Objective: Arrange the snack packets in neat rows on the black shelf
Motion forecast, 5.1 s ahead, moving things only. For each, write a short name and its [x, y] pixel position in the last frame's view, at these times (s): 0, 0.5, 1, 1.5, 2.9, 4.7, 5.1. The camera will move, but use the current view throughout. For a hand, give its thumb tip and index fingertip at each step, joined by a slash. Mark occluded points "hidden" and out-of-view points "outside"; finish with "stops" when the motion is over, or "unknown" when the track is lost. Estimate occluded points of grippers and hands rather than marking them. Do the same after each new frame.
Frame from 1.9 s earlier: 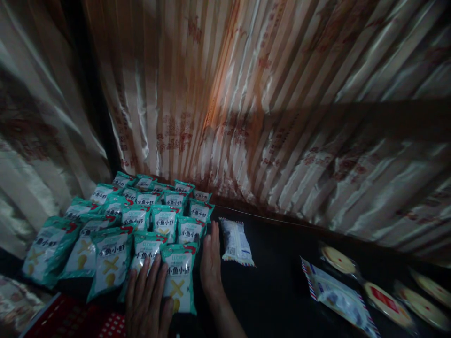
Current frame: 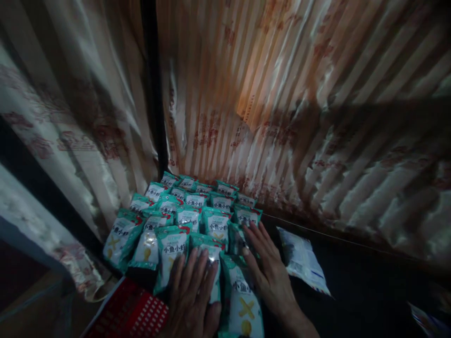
left hand: [215, 298]/[216, 265] [213, 294]/[210, 260] [219, 331]/[221, 281] [222, 332]/[224, 287] [227, 330]/[235, 298] [220, 314]/[234, 293] outside
right hand: [244, 251]/[243, 229] [226, 235]/[225, 219] [237, 294]/[264, 268] [243, 293]/[267, 270] [269, 280]/[275, 259] [279, 233]/[271, 220] [334, 313]/[326, 283]

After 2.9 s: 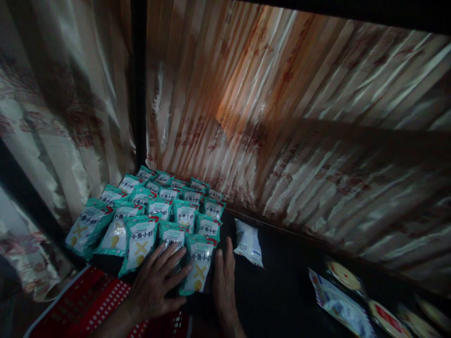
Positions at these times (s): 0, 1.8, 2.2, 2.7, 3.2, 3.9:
left hand: [183, 293]/[192, 268] [180, 282]/[192, 265] [213, 337]/[230, 330] [259, 311]/[259, 289] [251, 304]/[251, 283] [249, 306]/[247, 281]
right hand: [220, 254]/[229, 240] [233, 220]/[231, 211] [259, 273]/[260, 256] [258, 300]/[261, 279] [261, 304]/[260, 281] [260, 304]/[258, 281]

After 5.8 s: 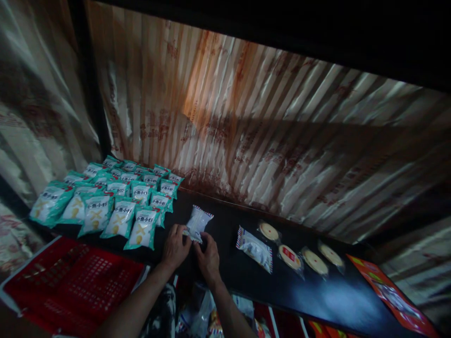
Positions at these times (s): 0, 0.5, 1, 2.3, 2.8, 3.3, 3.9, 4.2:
white and orange snack packet with striped ends: [198, 223] [196, 227] [197, 227] [195, 231] [201, 243] [199, 267] [203, 306] [201, 289]
left hand: [186, 237]/[188, 232] [185, 234]/[188, 226] [183, 234]/[188, 226] [190, 242]/[189, 229] [200, 249]/[193, 242] [202, 257]/[198, 259] [220, 276]/[214, 287] [211, 261]/[210, 272]
right hand: [198, 243]/[201, 235] [196, 245]/[199, 237] [195, 245]/[199, 238] [206, 239]/[202, 238] [215, 241]/[211, 247] [222, 260]/[216, 260] [231, 298]/[215, 300] [222, 275]/[213, 280]

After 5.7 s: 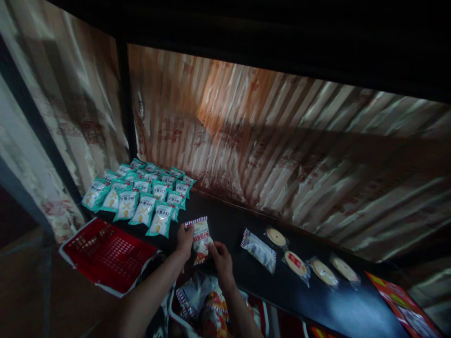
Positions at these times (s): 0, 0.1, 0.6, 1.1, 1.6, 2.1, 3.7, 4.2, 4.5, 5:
white and orange snack packet with striped ends: [199, 239] [199, 239] [201, 239] [209, 233] [211, 229] [210, 224] [214, 252] [218, 258] [214, 249] [203, 233]
left hand: [194, 223]/[192, 227] [194, 223]/[192, 227] [198, 220]/[197, 225] [201, 224]/[199, 218] [206, 225]/[204, 220] [210, 222]/[207, 220] [222, 243]/[216, 241] [221, 243]/[219, 247] [216, 235]/[215, 240] [205, 225]/[201, 230]

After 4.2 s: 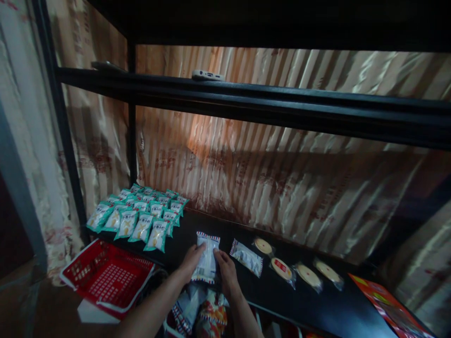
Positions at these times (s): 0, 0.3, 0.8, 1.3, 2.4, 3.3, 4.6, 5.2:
white and orange snack packet with striped ends: [206, 257] [203, 253] [195, 244] [201, 231] [204, 222] [197, 211] stops
left hand: [207, 243]/[207, 250] [204, 239]/[203, 246] [195, 234]/[193, 240] [198, 229]/[197, 228] [194, 225]/[197, 222] [190, 220]/[192, 216] [191, 219]/[192, 216] [193, 222]/[195, 219]
right hand: [215, 250]/[212, 252] [212, 245]/[209, 249] [203, 248]/[203, 246] [203, 235]/[202, 235] [202, 225]/[205, 226] [198, 214]/[200, 214] [196, 214]/[197, 211] [203, 219]/[206, 218]

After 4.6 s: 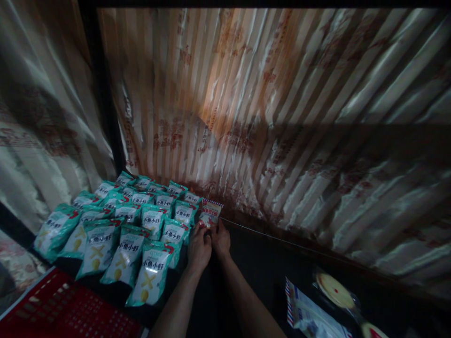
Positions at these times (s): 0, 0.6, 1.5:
left hand: [207, 236]/[209, 228] [212, 243]/[214, 236] outside
right hand: [215, 225]/[216, 217] [227, 238]/[230, 232] outside

